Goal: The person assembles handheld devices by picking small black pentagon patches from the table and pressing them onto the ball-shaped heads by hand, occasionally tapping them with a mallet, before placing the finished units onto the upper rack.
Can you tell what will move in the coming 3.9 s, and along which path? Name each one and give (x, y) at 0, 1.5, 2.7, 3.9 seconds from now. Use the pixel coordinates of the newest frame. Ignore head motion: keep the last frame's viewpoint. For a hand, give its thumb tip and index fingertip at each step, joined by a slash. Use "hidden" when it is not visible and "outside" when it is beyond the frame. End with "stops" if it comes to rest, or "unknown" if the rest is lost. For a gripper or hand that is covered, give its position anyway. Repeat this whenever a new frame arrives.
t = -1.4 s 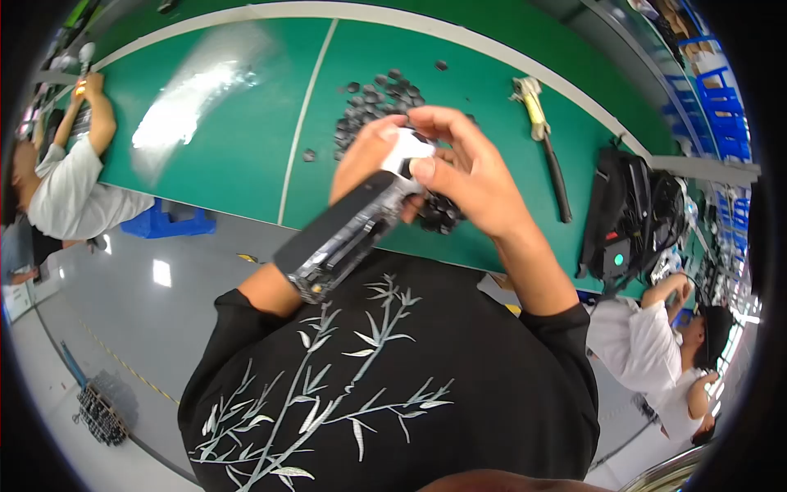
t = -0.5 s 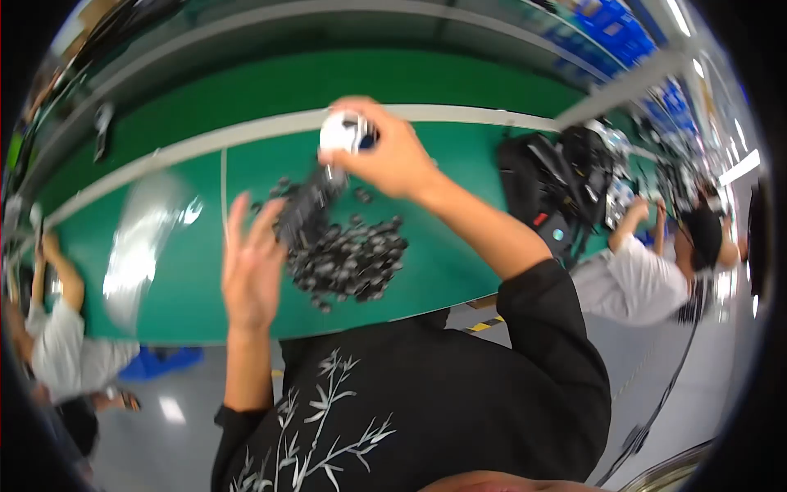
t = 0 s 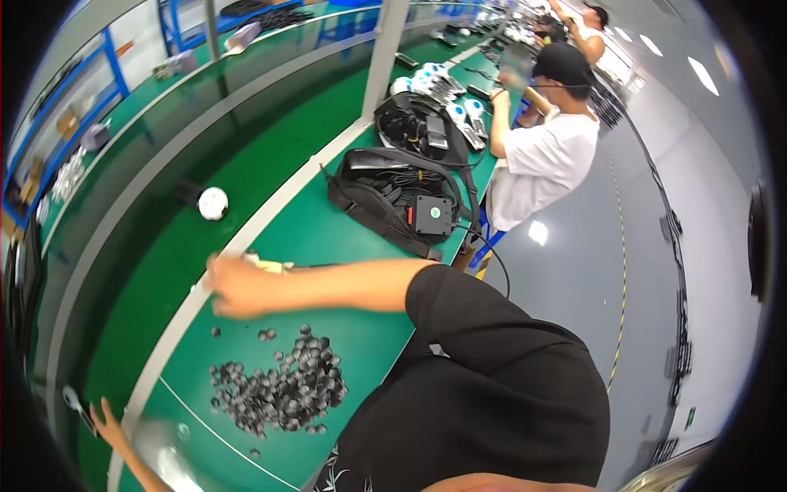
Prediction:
handheld fan with white ball head and black handle: (79, 407) (137, 396) (202, 367) (202, 368)
small black pentagon patch: hidden (252, 363) (232, 377) (218, 373)
left hand: (101, 401)/(93, 400) (135, 401)/(143, 386) (246, 387)/(214, 365) (219, 378)/(212, 357)
right hand: (221, 305)/(215, 289) (260, 364)/(247, 364) (234, 376)/(234, 373) (281, 357)/(280, 351)

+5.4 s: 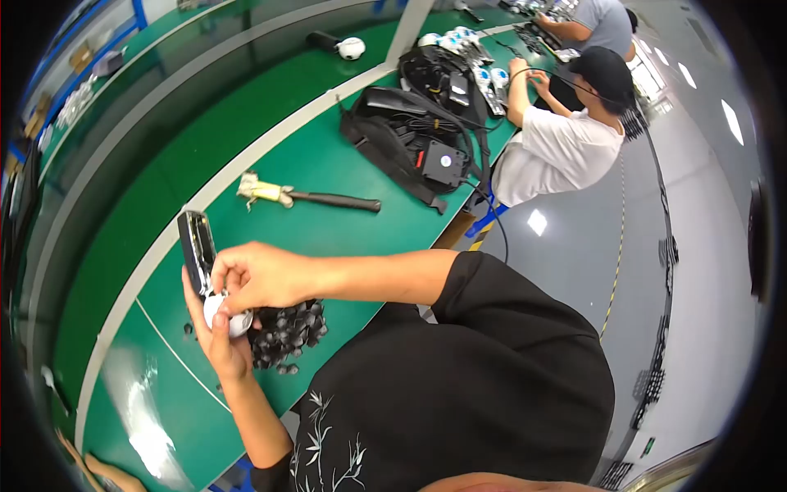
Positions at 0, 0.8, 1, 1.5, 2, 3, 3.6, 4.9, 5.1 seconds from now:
handheld fan with white ball head and black handle: (211, 280) (193, 296) (203, 327) (220, 434) (214, 407) (236, 417) (240, 417) (259, 403) (266, 406)
small black pentagon patch: hidden hidden hidden (261, 304) (239, 364) (233, 403) hidden hidden hidden
left hand: (221, 309)/(189, 269) (190, 325)/(163, 293) (187, 371)/(173, 326) (222, 454)/(201, 419) (222, 403)/(198, 381) (269, 408)/(248, 409) (252, 404)/(236, 405) (195, 380)/(215, 363) (206, 388)/(223, 372)
right hand: (229, 311)/(224, 295) (271, 302)/(268, 294) (269, 298)/(268, 293) (271, 296)/(265, 291) (239, 362)/(241, 357) (232, 403)/(230, 398) (232, 386)/(227, 381) (301, 262)/(293, 257) (300, 256)/(295, 250)

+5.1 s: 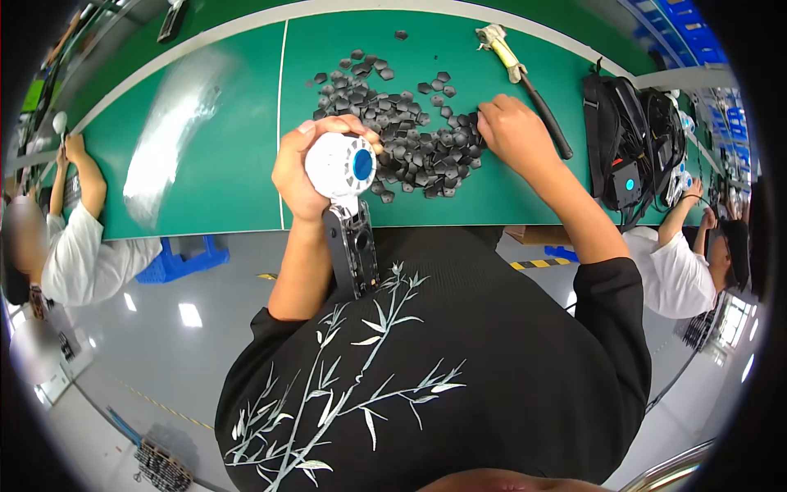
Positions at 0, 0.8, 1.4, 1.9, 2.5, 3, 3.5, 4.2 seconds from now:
handheld fan with white ball head and black handle: (346, 203) (368, 203) (420, 197) (412, 194) (383, 180) (416, 209) (417, 215) (416, 204)
small black pentagon patch: hidden (399, 161) hidden hidden (394, 106) (430, 131) (443, 142) hidden
small black pentagon patch: hidden hidden hidden hidden (478, 140) (441, 157) (429, 166) hidden
left hand: (298, 132)/(343, 131) (301, 123)/(369, 109) (410, 115)/(419, 101) (416, 132)/(418, 106) (390, 116)/(408, 108) (415, 125)/(434, 135) (421, 127)/(439, 135) (400, 114)/(423, 121)
right hand: (488, 120)/(488, 113) (408, 171)/(420, 171) (434, 141)/(431, 131) (510, 111)/(505, 99) (486, 143)/(477, 131) (444, 168)/(436, 152) (440, 175)/(434, 141) (442, 163)/(430, 146)

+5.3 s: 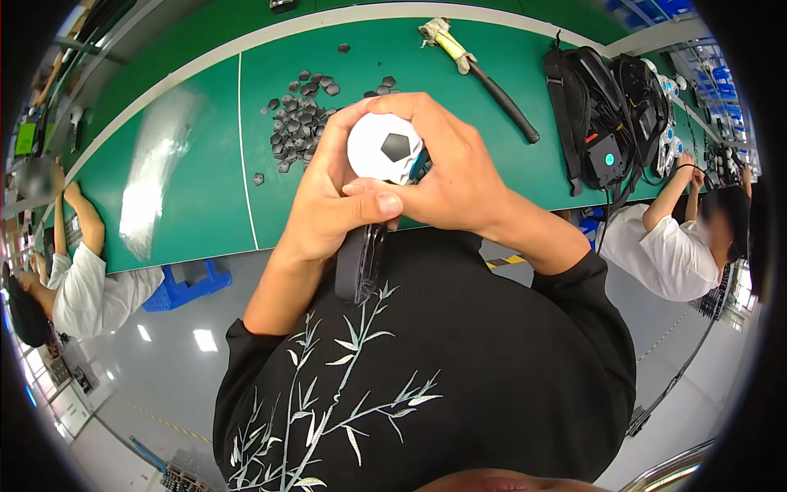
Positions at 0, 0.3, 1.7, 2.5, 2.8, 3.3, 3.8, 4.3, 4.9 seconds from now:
handheld fan with white ball head and black handle: (376, 187) (372, 169) hidden hidden outside stops
handheld fan with white ball head and black handle: (283, 4) (283, 4) outside outside outside (357, 78) (289, 51) (279, 54) (305, 52)
small black pentagon patch: hidden hidden hidden hidden hidden hidden hidden (382, 64) (338, 86)
left hand: (392, 190)/(383, 107) (385, 182)/(370, 101) (279, 309)/(268, 284) (333, 289)/(327, 259) (308, 241)/(297, 213) (337, 55)/(374, 66) (297, 59)/(337, 55) (297, 60)/(334, 52) (316, 72)/(339, 66)
right hand: (365, 174)/(373, 109) (363, 164)/(375, 94) outside (342, 3)/outside (345, 64)/(341, 31) (398, 28)/outside (401, 100)/(396, 87) (386, 70)/(380, 70) (340, 88)/(344, 72)

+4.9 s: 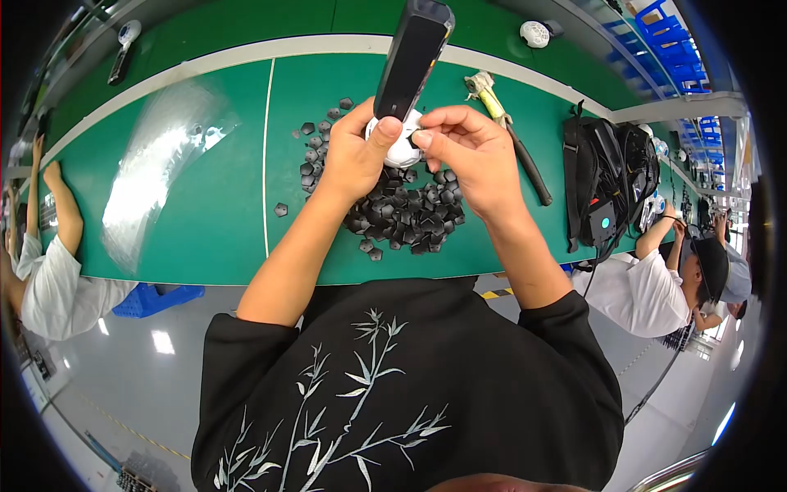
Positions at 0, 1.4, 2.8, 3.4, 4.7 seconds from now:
handheld fan with white ball head and black handle: (405, 98) (391, 88) (424, 116) (410, 105) (498, 126)
small black pentagon patch: (416, 139) (402, 109) (424, 131) (409, 115) hidden
left hand: (397, 119)/(409, 112) (394, 116)/(396, 87) (424, 154)/(417, 88) (413, 131)/(399, 75) (511, 111)/(510, 97)
right hand: (419, 142)/(423, 125) (436, 167)/(432, 159) (440, 158)/(434, 130) (437, 160)/(438, 152) (527, 132)/(522, 115)

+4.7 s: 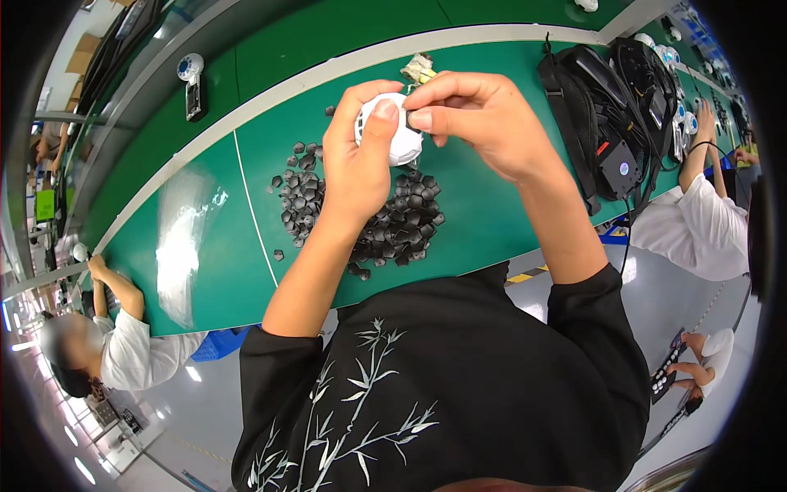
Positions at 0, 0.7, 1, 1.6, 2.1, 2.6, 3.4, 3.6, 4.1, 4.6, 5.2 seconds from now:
handheld fan with white ball head and black handle: (389, 129) (409, 121) (416, 130) (416, 132) (421, 127) (415, 122) (360, 252) (359, 261) (348, 270) (348, 265) (357, 266)
small black pentagon patch: hidden hidden hidden hidden hidden hidden (424, 187) (429, 194) (429, 228) (424, 220) (411, 201)
left hand: (390, 109)/(395, 89) (446, 150)/(444, 84) (444, 150)/(446, 94) (440, 131)/(442, 102) (438, 121)/(439, 92) (433, 122)/(429, 91) (362, 225)/(351, 166) (363, 241)/(352, 176) (339, 240)/(348, 171) (340, 228)/(350, 171) (342, 220)/(359, 174)
right hand: (421, 121)/(408, 104) (436, 96)/(413, 80) (438, 100)/(404, 81) (452, 79)/(428, 64) (451, 162)/(443, 156) (423, 185)/(424, 178) (436, 180)/(419, 189) (437, 201)/(418, 225) (435, 233)/(418, 278) (430, 224)/(414, 262) (416, 213)/(408, 190)

